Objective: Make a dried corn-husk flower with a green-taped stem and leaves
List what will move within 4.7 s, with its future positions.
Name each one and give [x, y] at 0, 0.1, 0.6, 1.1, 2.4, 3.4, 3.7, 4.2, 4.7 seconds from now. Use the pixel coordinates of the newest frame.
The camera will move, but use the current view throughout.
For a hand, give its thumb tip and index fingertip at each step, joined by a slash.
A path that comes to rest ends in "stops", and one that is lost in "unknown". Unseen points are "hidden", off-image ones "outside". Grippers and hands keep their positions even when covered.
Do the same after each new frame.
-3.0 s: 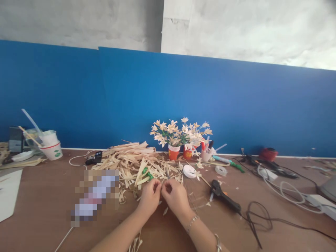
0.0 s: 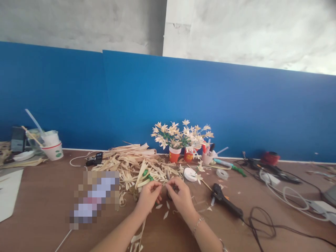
left hand: [164, 186]/[162, 188] [163, 186]/[162, 188] [164, 188]/[163, 189] [164, 188]/[164, 190] [165, 189]/[162, 189] [164, 190]/[165, 191] [165, 192]/[167, 193] [165, 191]/[165, 194] [164, 187]/[163, 189]
right hand: [168, 185]/[167, 187] [169, 185]/[168, 188] [169, 185]/[169, 187] [169, 185]/[169, 188] [170, 181]/[170, 187] [169, 181]/[171, 188] [170, 181]/[171, 188] [170, 181]/[172, 189] [193, 174]/[190, 173]

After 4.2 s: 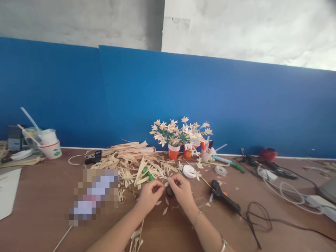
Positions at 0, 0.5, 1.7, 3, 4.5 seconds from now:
black hot glue gun: [223, 195] [223, 195] [224, 174] [180, 179] [168, 188]
thin stem with corn-husk petals: [166, 185] [164, 181] [167, 184] [168, 187] [155, 177]
left hand: [164, 187]/[164, 190] [163, 184]/[163, 186] [167, 187]/[165, 190] [167, 188]/[166, 190] [155, 177]/[157, 178]
right hand: [169, 178]/[171, 186] [192, 170]/[189, 170] [211, 174]/[215, 172] [172, 185]/[174, 186] [167, 190]/[169, 193]

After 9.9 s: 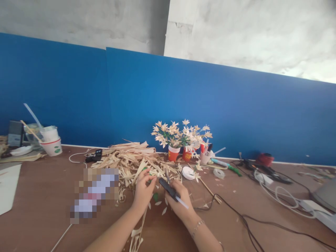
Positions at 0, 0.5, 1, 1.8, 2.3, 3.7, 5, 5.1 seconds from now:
black hot glue gun: [169, 189] [169, 189] [172, 188] [170, 187] [209, 190] [215, 195] stops
small corn-husk petal: [166, 202] [166, 202] [166, 202] [166, 202] [166, 202] [166, 202] [163, 186] [162, 186]
left hand: [155, 178]/[157, 180] [155, 178]/[157, 179] [156, 178]/[158, 179] [157, 178]/[157, 178] [157, 177]/[155, 178] [157, 179]/[156, 179] [161, 183]/[160, 184] [160, 182]/[159, 183]
right hand: [169, 192]/[170, 195] [169, 192]/[170, 194] [169, 190]/[170, 189] [176, 198]/[171, 188] [213, 200]/[213, 195] [171, 196]/[167, 198] [166, 190]/[163, 191] [166, 189]/[163, 192]

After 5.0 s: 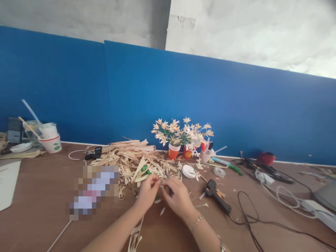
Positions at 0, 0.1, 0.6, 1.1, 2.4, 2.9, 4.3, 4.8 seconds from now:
left hand: [160, 181]/[160, 182] [160, 180]/[159, 181] [161, 182]/[162, 183] [161, 185]/[165, 186] [160, 179]/[159, 181] [163, 181]/[161, 183] [165, 185]/[163, 187] [166, 185]/[164, 182]
right hand: [165, 189]/[162, 190] [165, 187]/[163, 190] [164, 185]/[165, 189] [165, 187]/[166, 191] [166, 180]/[166, 179] [167, 180]/[167, 182] [170, 178]/[168, 177] [169, 178]/[169, 182]

